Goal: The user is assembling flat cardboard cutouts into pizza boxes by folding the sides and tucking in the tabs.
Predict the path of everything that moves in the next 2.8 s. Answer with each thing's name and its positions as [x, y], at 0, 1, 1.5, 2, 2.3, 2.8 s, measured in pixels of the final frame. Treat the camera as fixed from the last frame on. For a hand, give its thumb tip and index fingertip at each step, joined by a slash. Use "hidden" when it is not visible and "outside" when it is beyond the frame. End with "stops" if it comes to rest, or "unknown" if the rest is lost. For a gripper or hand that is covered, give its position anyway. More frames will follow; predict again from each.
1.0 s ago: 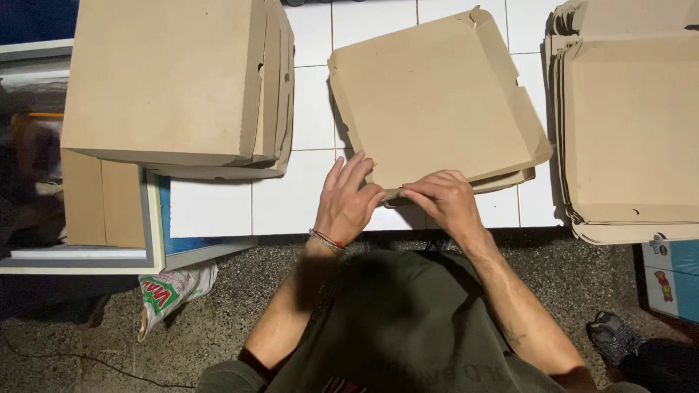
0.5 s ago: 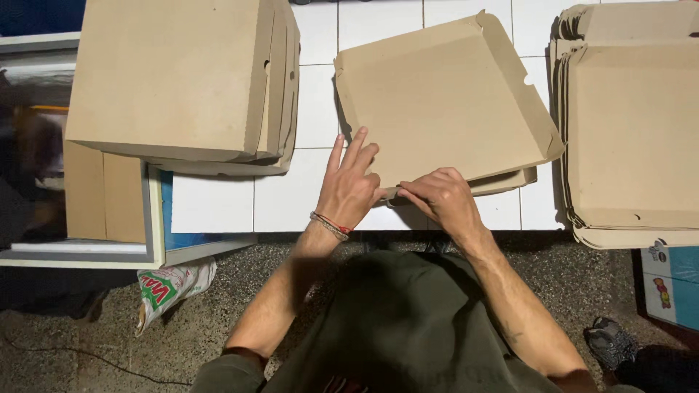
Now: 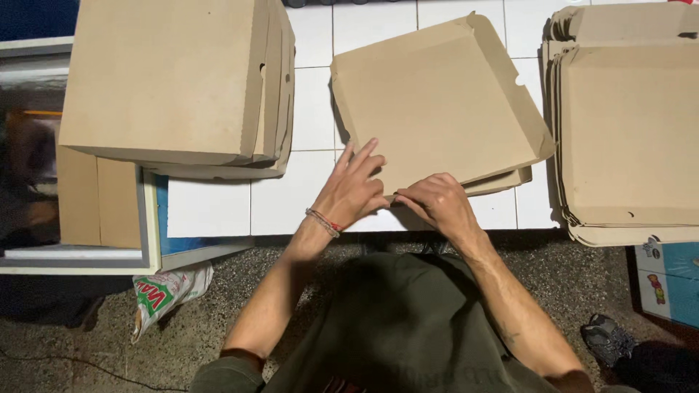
partly folded cardboard pizza box: [439, 109] [432, 105] [452, 98] [460, 97] [463, 96] [440, 92]
left hand: [392, 206]/[378, 192] [377, 200]/[378, 193] [439, 196]/[439, 176] [494, 192]/[479, 189] [490, 194]/[478, 193] [448, 187]/[439, 191]
right hand: [400, 199]/[400, 195] [504, 182]/[503, 173] [485, 200]/[492, 183] [510, 195]/[505, 183] [505, 186]/[504, 176] [466, 177]/[468, 167]

